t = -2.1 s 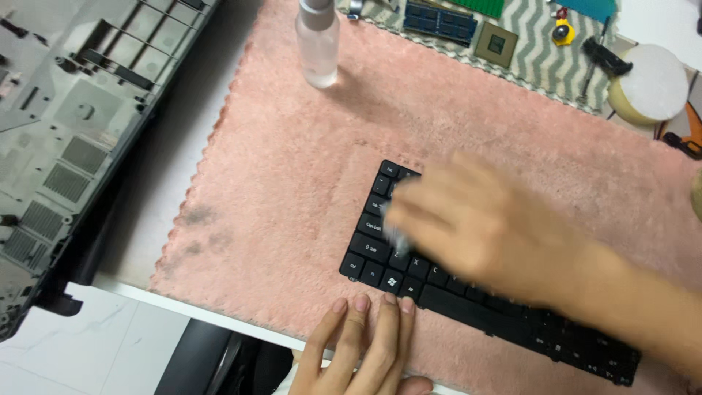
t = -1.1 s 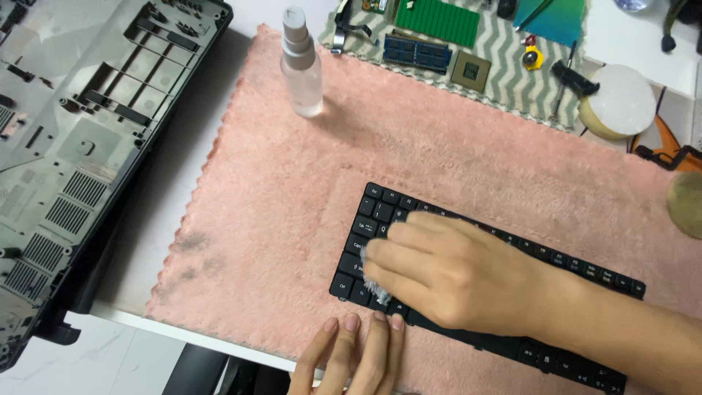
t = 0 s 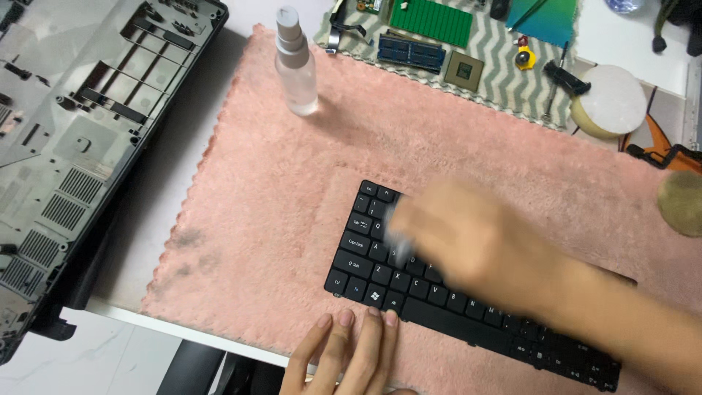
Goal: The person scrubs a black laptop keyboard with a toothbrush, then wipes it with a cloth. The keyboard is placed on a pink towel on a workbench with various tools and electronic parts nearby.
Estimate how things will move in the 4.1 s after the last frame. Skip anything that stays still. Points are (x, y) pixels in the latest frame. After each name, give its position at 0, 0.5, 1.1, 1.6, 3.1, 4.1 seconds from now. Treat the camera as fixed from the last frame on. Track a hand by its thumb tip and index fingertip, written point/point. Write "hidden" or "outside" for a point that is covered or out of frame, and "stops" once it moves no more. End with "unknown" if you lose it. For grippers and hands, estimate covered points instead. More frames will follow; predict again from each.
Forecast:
gray cleaning cloth: (396, 239) (397, 242) (389, 269) (410, 270) (424, 285) (444, 230)
left hand: outside/(391, 318) outside/(391, 317) outside/(390, 319) outside/(390, 320) (376, 334)/(393, 322) outside/(393, 319)
right hand: (405, 235)/(399, 233) (402, 240)/(396, 226) (391, 264)/(391, 256) (410, 261)/(410, 269) (431, 285)/(424, 285) (446, 222)/(441, 227)

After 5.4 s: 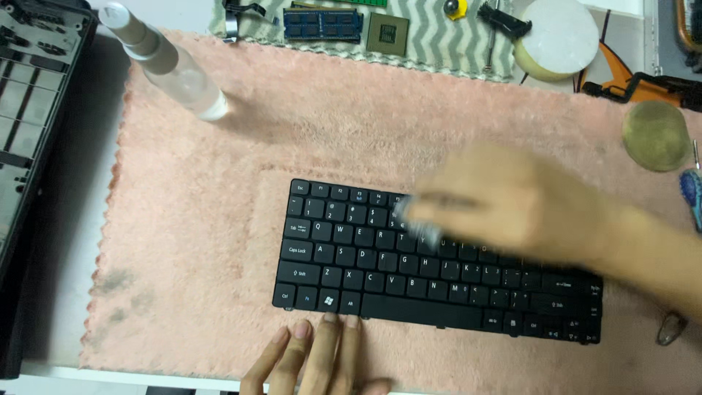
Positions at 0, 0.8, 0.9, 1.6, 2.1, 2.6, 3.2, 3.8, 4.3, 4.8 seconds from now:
gray cleaning cloth: (418, 225) (459, 196) (466, 181) (415, 256) (469, 204) (444, 192) (427, 352) (470, 238) (455, 318) (474, 307)
left hand: (392, 391)/(349, 321) (377, 379)/(351, 332) (381, 383)/(368, 350) (421, 336)/(399, 210) (423, 366)/(401, 217) (425, 348)/(402, 208) (421, 357)/(396, 208) (437, 359)/(410, 206) (429, 350)/(412, 204) (413, 307)/(412, 204)
right hand: (417, 222)/(414, 220) (467, 177)/(454, 180) (476, 182)/(468, 171) (441, 273)/(417, 256) (469, 215)/(458, 192) (466, 193)/(445, 182) (436, 392)/(412, 342) (479, 239)/(467, 243) (462, 325)/(469, 328) (491, 313)/(482, 310)

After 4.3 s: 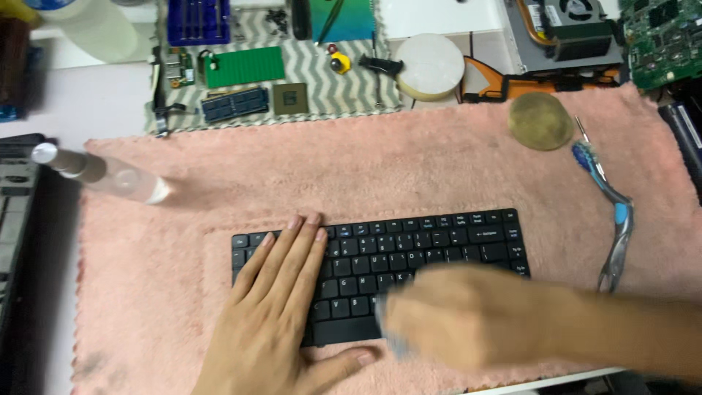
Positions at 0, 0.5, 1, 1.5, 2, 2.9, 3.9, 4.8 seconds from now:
gray cleaning cloth: (391, 327) (405, 312) (417, 227) (423, 302) (402, 255) (412, 358) (410, 359) (421, 220)
left hand: (379, 363)/(325, 237) (355, 326)/(329, 236) (357, 325)/(333, 237) (410, 334)/(370, 230) (427, 358)/(368, 227) (421, 358)/(368, 234) (425, 382)/(370, 240) (433, 393)/(367, 238)
right hand: (394, 332)/(406, 333) (418, 314)/(416, 313) (438, 211)/(452, 235) (415, 286)/(435, 298) (416, 261)/(390, 255) (398, 352)/(418, 346) (408, 362)/(400, 357) (449, 205)/(415, 217)

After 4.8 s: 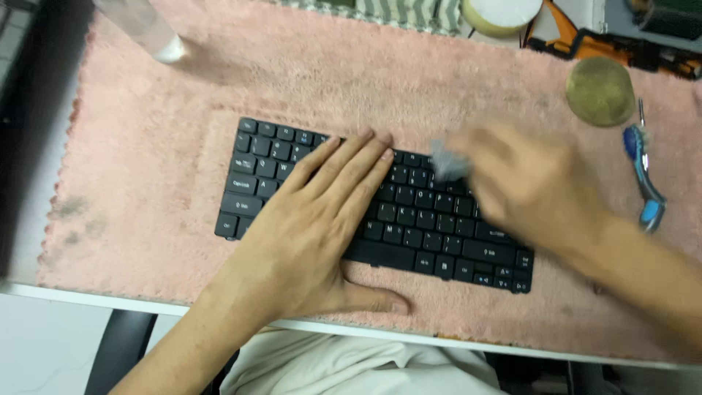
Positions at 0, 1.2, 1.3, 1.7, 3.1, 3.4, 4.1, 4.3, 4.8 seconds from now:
gray cleaning cloth: (448, 162) (448, 270) (449, 263) (448, 229) (458, 303) (475, 246) (513, 212) (531, 291) (574, 259)
left hand: (412, 324)/(392, 156) (408, 325)/(394, 155) (408, 328)/(394, 155) (413, 323)/(397, 151) (416, 305)/(394, 152) (418, 302)/(398, 148) (415, 278)/(405, 152) (415, 278)/(402, 151) (270, 236)/(264, 226)
right hand: (482, 155)/(444, 156) (458, 279)/(448, 274) (459, 274)/(443, 266) (467, 227)/(446, 226) (456, 303)/(448, 297) (496, 244)/(470, 243) (541, 222)/(511, 208) (554, 303)/(515, 281) (568, 269)/(551, 252)

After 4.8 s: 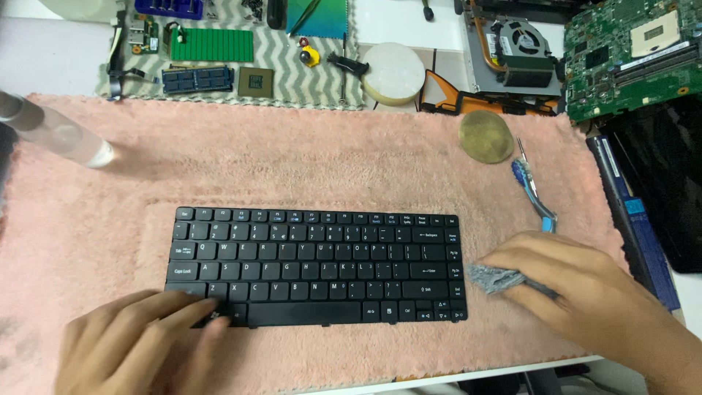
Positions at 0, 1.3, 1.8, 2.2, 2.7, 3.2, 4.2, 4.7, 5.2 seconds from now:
black laptop keyboard: (317, 267) (317, 267) (317, 267) (317, 267) (317, 267) (317, 267) (327, 268) (334, 274) (339, 249)
gray cleaning cloth: (499, 280) (174, 241) (296, 259) (469, 257) (447, 243) (166, 242) (509, 288) (517, 302) (493, 293)
left hand: (219, 317)/(211, 308) (229, 376)/(192, 327) (226, 373)/(196, 324) (230, 353)/(201, 311) (234, 359)/(209, 314) (234, 376)/(200, 321) (174, 308)/(167, 277) (162, 289)/(157, 280) (146, 269)/(159, 249)
right hand: (496, 290)/(481, 276) (165, 262)/(153, 249) (300, 277)/(291, 252) (473, 273)/(463, 248) (448, 254)/(436, 235) (188, 245)/(169, 235) (490, 268)/(477, 264) (506, 272)/(483, 271) (487, 277)/(485, 254)

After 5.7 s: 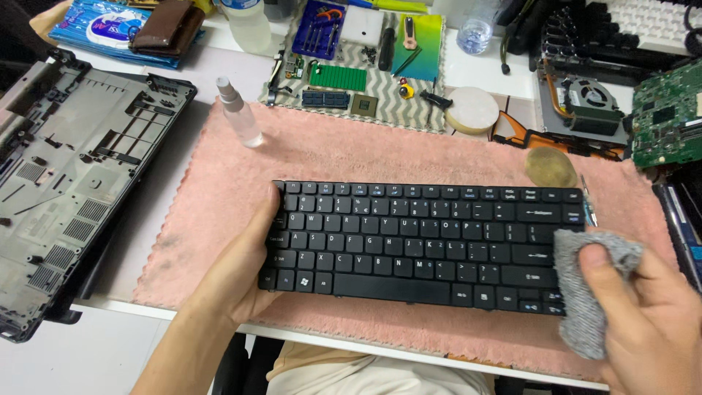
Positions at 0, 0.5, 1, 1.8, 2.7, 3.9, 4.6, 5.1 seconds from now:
black laptop keyboard: (422, 244) (411, 235) (423, 224) (428, 193) (412, 206) (408, 216) (414, 225) (419, 230)
gray cleaning cloth: (587, 287) (597, 278) (462, 256) (576, 233) (406, 272) (619, 211) hidden hidden
left hand: (277, 192)/(330, 216) (275, 193)/(327, 214) (300, 217)/(379, 207) (276, 193)/(341, 189) (297, 245)/(381, 214) (261, 204)/(322, 208) (260, 184)/(309, 194) (270, 195)/(279, 208)
right hand: (590, 254)/(589, 237) (601, 253)/(600, 241) (459, 268)/(464, 248) (563, 223)/(575, 211) (423, 275)/(408, 260) (603, 204)/(617, 197) (582, 243)/(570, 207) (589, 255)/(582, 218)

